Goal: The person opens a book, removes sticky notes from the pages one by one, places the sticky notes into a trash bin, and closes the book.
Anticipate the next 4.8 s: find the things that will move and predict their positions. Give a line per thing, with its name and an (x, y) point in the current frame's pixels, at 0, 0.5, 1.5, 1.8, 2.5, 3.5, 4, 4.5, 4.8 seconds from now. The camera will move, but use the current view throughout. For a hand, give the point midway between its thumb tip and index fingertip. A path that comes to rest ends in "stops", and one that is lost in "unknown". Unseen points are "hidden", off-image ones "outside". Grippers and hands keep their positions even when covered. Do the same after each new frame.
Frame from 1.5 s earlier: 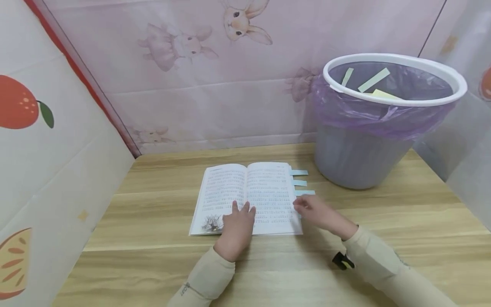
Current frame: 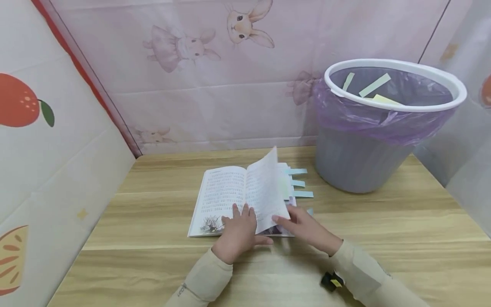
green square sticky note: (285, 187) (285, 187) (285, 187) (285, 187) (267, 188) (276, 180) (284, 173) (292, 170) (300, 162)
left hand: (257, 225) (236, 217) (252, 215) stops
right hand: (267, 211) (256, 243) (257, 246) (259, 246) (270, 190) (280, 177) (289, 171) (297, 171) (305, 165)

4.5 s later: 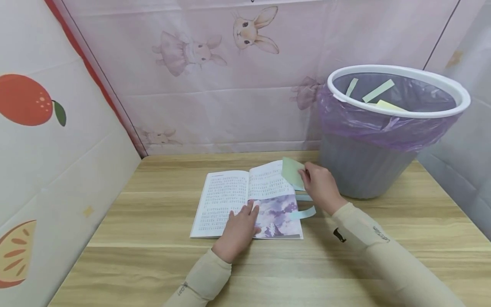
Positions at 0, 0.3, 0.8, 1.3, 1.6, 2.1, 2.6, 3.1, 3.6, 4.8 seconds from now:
green square sticky note: (294, 173) (301, 166) (400, 72) (395, 98) hidden hidden hidden hidden hidden hidden
curled blue sticky tab: (303, 214) (303, 214) (303, 214) (303, 214) (303, 214) (297, 219) (299, 204) (303, 188) (306, 169) hidden
right hand: (299, 174) (308, 168) (412, 75) (409, 93) (374, 102) (300, 217) (296, 214) (297, 213) (312, 170) (392, 91)

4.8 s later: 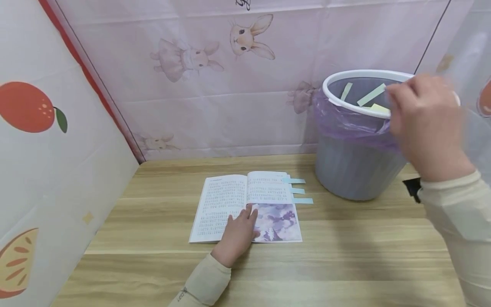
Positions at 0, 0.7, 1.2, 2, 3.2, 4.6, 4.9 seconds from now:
left hand: (255, 221) (254, 220) (254, 221) (254, 221) (254, 221) (262, 230) (290, 263)
right hand: (386, 94) (288, 181) (286, 181) (290, 172) unknown

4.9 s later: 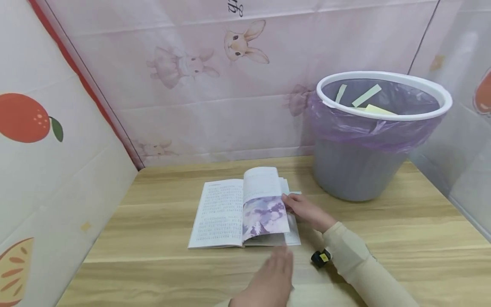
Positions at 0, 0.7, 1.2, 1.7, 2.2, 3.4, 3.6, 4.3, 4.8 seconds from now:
yellow square sticky note: hidden (262, 212) (258, 210) (258, 205) (257, 201) (314, 123) (375, 75) hidden hidden
blue sticky tab: (295, 193) (295, 193) (295, 193) (295, 193) (295, 193) (295, 193) (295, 193) (295, 193) (283, 188)
left hand: (289, 266) (248, 233) (246, 237) stops
right hand: (277, 201) (272, 227) (266, 219) (258, 215) (266, 204) (329, 128) (395, 81) unknown

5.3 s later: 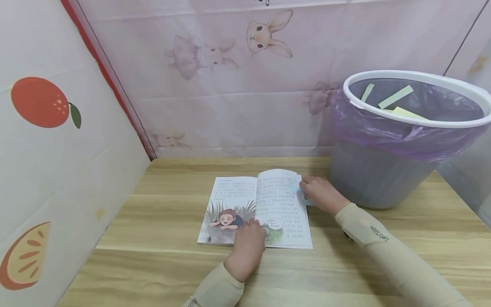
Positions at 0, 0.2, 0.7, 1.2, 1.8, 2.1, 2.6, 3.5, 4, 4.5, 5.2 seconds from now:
blue sticky tab: (295, 185) (295, 185) (298, 186) (368, 98) hidden hidden hidden hidden hidden hidden hidden
right hand: (300, 191) (301, 189) (303, 184) (379, 102) (417, 94) (381, 102) (299, 194) (296, 197) (289, 205) (284, 224) (285, 217)

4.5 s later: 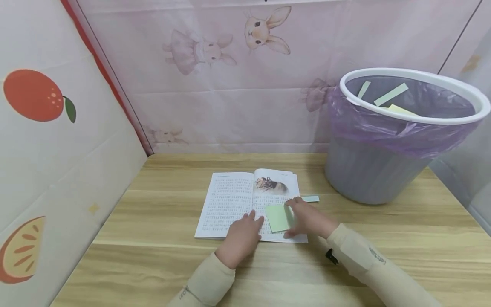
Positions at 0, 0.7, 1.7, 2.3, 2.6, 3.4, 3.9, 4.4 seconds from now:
green square sticky note: (278, 217) (277, 209) (293, 191) (353, 140) (401, 100) hidden hidden hidden
blue sticky tab: (309, 199) (309, 199) (309, 199) (309, 199) (309, 199) (302, 201) (298, 194) (299, 194)
right hand: (281, 219) (283, 212) (303, 193) unknown

